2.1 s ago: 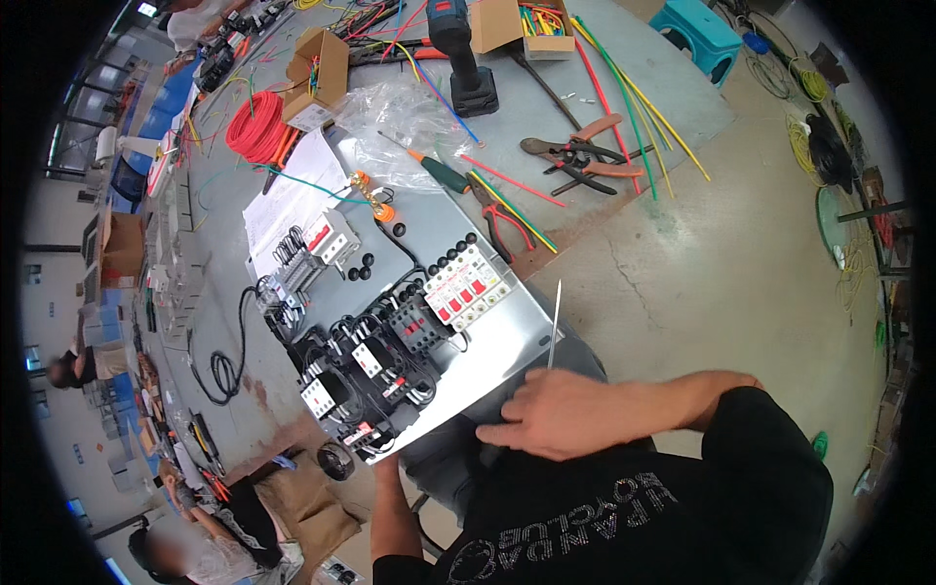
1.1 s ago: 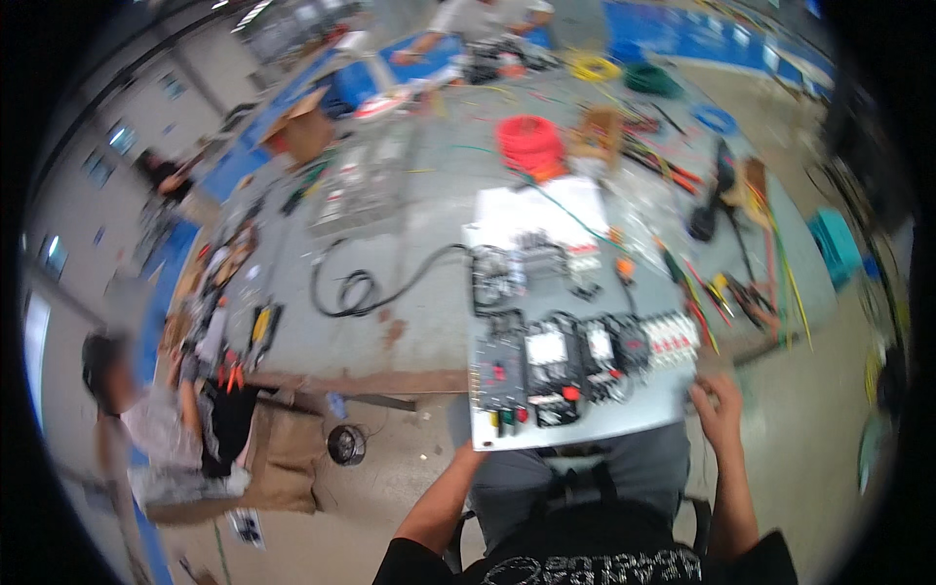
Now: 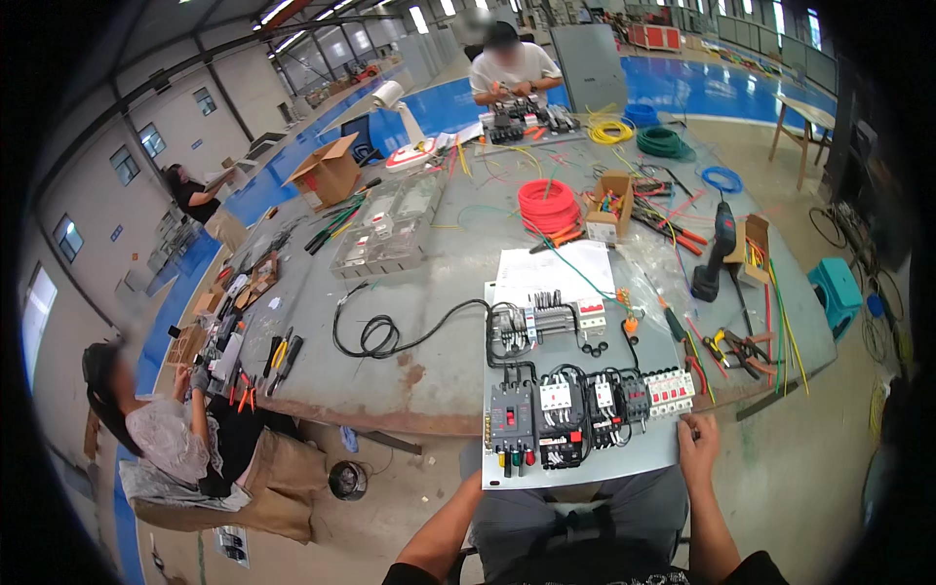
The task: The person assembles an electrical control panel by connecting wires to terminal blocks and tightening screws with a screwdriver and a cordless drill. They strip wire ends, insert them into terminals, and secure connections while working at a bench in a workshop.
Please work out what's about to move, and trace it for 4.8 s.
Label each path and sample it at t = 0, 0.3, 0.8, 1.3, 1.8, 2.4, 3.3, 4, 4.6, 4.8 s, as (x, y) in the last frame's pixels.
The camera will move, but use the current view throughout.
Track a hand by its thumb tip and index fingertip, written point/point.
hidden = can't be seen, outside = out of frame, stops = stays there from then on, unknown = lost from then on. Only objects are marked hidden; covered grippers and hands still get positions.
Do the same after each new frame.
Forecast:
electrical control panel: (579, 369) (581, 399) (586, 404) (588, 400) (590, 401) (603, 397) (596, 452) (587, 439) (602, 452) (602, 452)
left hand: (513, 470)/(512, 457) (483, 488)/(482, 478) (458, 470)/(475, 467) (476, 475)/(480, 470) (469, 477)/(472, 472) (454, 475)/(464, 464) (472, 516)/(487, 507) (484, 525)/(496, 520) (476, 520)/(463, 511) (470, 504)/(461, 488)
right hand: (688, 426)/(690, 419) (689, 437)/(691, 431) (678, 451)/(694, 426) (678, 458)/(692, 432) (672, 463)/(686, 437) (667, 453)/(666, 439) (687, 490)/(682, 477) (670, 507)/(687, 492) (710, 481)/(714, 477) (701, 433)/(716, 432)

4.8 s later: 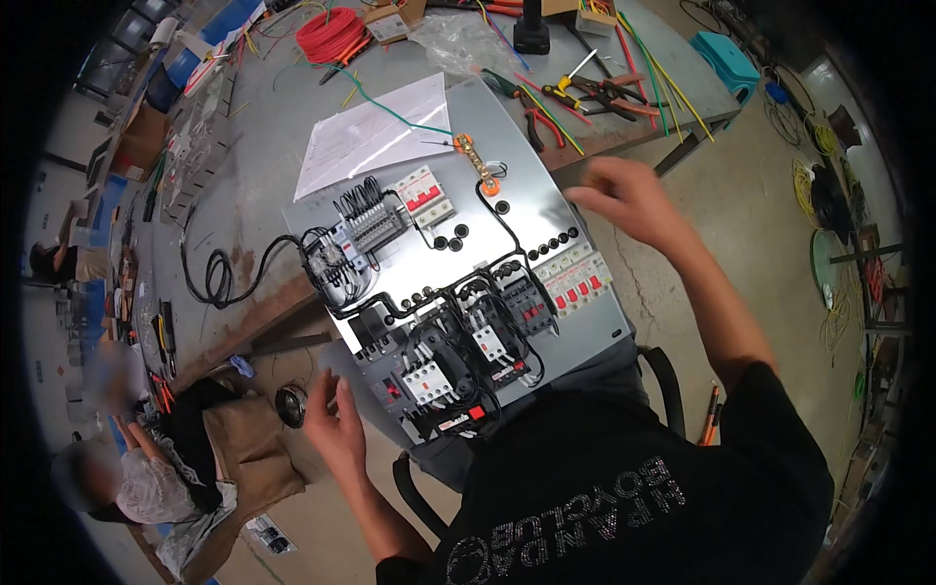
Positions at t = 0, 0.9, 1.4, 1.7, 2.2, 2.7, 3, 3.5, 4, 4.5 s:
left hand: (343, 383)/(329, 369) (389, 356)/(383, 335) (387, 350)/(380, 329) (389, 351)/(383, 331) (391, 349)/(386, 329) stops
right hand: (574, 198)/(598, 194) (488, 194)/(497, 182) (479, 198)/(499, 179) (483, 202)/(502, 182) (476, 194)/(503, 175) (485, 195)/(512, 174) (476, 199)/(506, 173) (475, 194)/(501, 174) (479, 193)/(497, 178) (557, 145)/(563, 138)

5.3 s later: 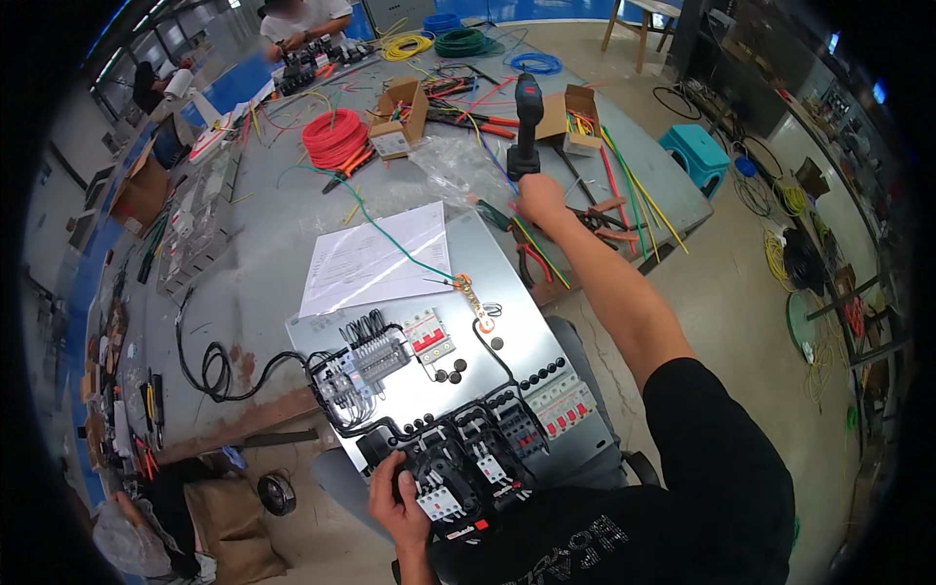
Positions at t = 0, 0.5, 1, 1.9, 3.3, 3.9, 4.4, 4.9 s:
short blue wire: (502, 171) (540, 178) (439, 392) (465, 424) (440, 498) (555, 324) (517, 316) (502, 341)
left hand: (403, 473)/(396, 457) (402, 409)/(387, 368) (429, 396)/(429, 383) (455, 424)/(449, 398) (534, 510)/(543, 511) (532, 325)/(531, 311) (503, 324)/(503, 311) (493, 347)/(491, 339)
right hand: (517, 197)/(525, 195) (570, 201)/(569, 210) (487, 358)/(457, 361) (477, 388)/(457, 393) (566, 514)/(566, 518) (543, 284)/(547, 305) (499, 282)/(497, 296) (488, 323)/(500, 338)

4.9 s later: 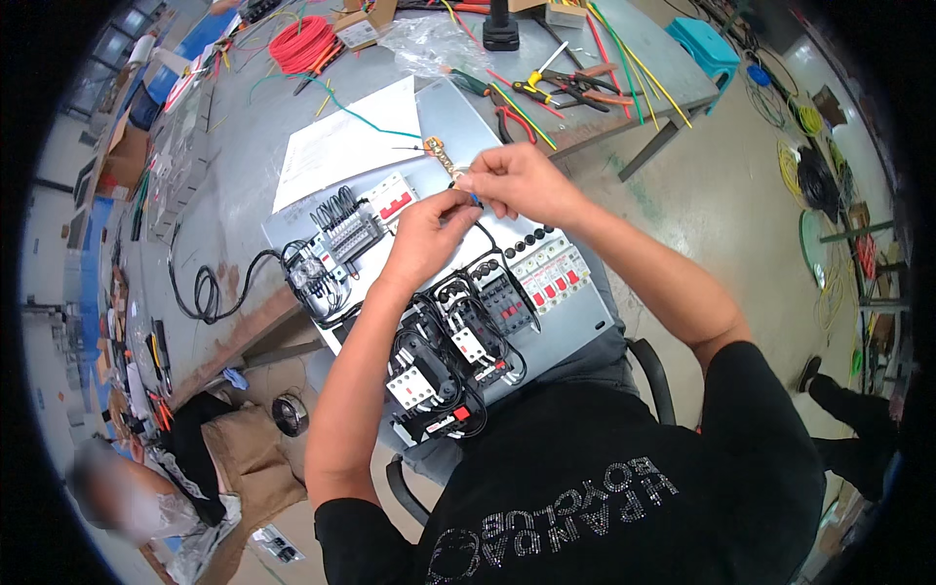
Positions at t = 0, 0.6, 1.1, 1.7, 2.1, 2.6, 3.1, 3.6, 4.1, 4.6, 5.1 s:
clear plastic bag: (431, 47) (431, 47) (431, 47) (431, 47) (420, 41) (409, 36) (406, 14) (416, 12) (422, 5) (425, 26) (421, 43)
left hand: (473, 213)/(472, 206) (475, 214)/(476, 213) (463, 227)/(458, 216) (401, 275)/(402, 258) (388, 298)/(389, 283) (392, 304)/(390, 290) (366, 144)/(358, 133) (402, 8)/(392, 7) (413, 3)/outside (400, 32)/(398, 13) (389, 113)/(387, 87)
right hand: (459, 182)/(476, 199) (467, 192)/(475, 202) (560, 152)/(565, 146) (534, 87)/(536, 85) (457, 63)/(465, 46) (425, 6)/(437, 4) outside outside (432, 47)/(416, 43) (448, 49)/(451, 48) (439, 36)/(443, 38)

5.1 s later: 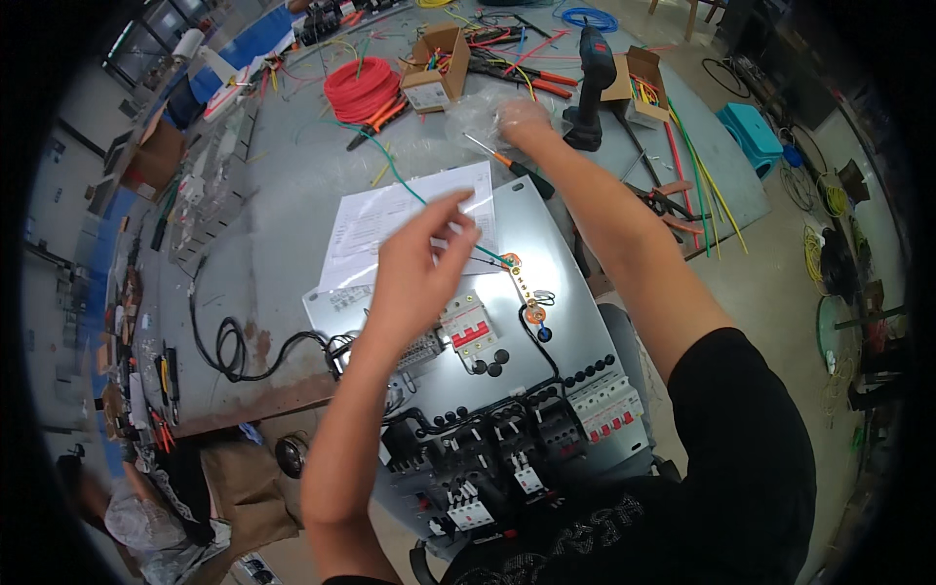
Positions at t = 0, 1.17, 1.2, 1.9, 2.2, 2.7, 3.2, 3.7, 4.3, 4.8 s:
long green wire: (398, 175) (398, 175) (398, 175) (393, 178) (380, 169) (360, 156) stops
left hand: (470, 237)/(467, 199) (519, 377)/(516, 353) (517, 379)/(514, 355) (460, 238)/(463, 225) (397, 126)/(390, 117) (514, 297)/(510, 268) (526, 328)/(526, 325) (525, 326)/(517, 323) (535, 332)/(529, 336) (534, 349)/(528, 336)
right hand: (502, 115)/(504, 115) (505, 123)/(504, 124) (500, 125)/(501, 127) (495, 160)/(496, 158) (506, 174)/(509, 172) (550, 313)/(546, 312) (536, 327)/(529, 321) (530, 311)/(528, 310) (579, 283)/(577, 272) (626, 253)/(628, 243)

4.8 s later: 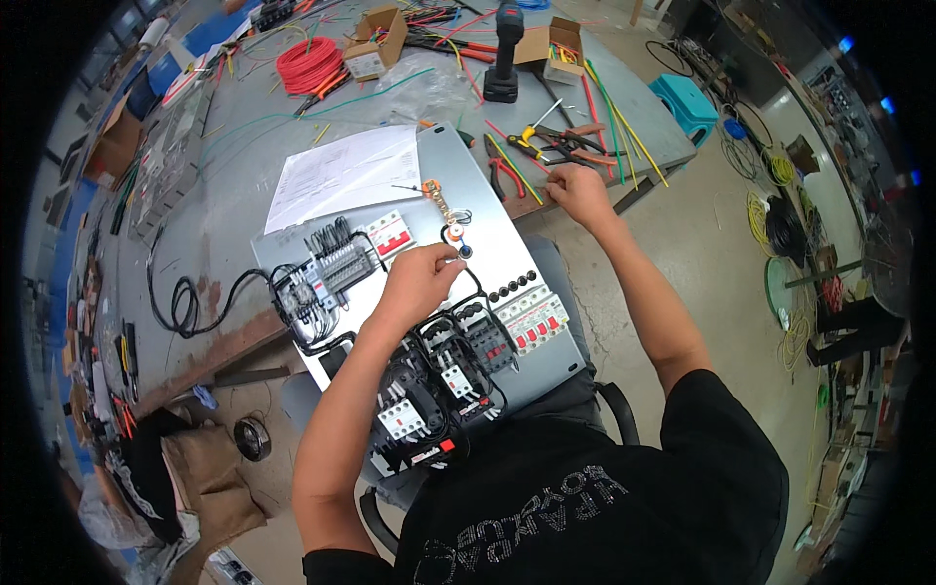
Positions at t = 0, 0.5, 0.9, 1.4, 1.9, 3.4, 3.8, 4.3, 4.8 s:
left hand: (461, 266)/(456, 259) (455, 283)/(450, 271) (458, 288)/(454, 277) (456, 289)/(452, 280) (454, 291)/(450, 282) (455, 295)/(451, 285) (455, 291)/(449, 271) (448, 263)/(441, 248) (457, 233)/(445, 231)
right hand: (550, 188)/(552, 180) (464, 230)/(464, 219) (458, 234)/(464, 223) (454, 233)/(459, 217) (455, 232)/(455, 216) (446, 242)/(459, 219) (454, 240)/(465, 226) (461, 240)/(474, 235) (575, 116)/(579, 114)

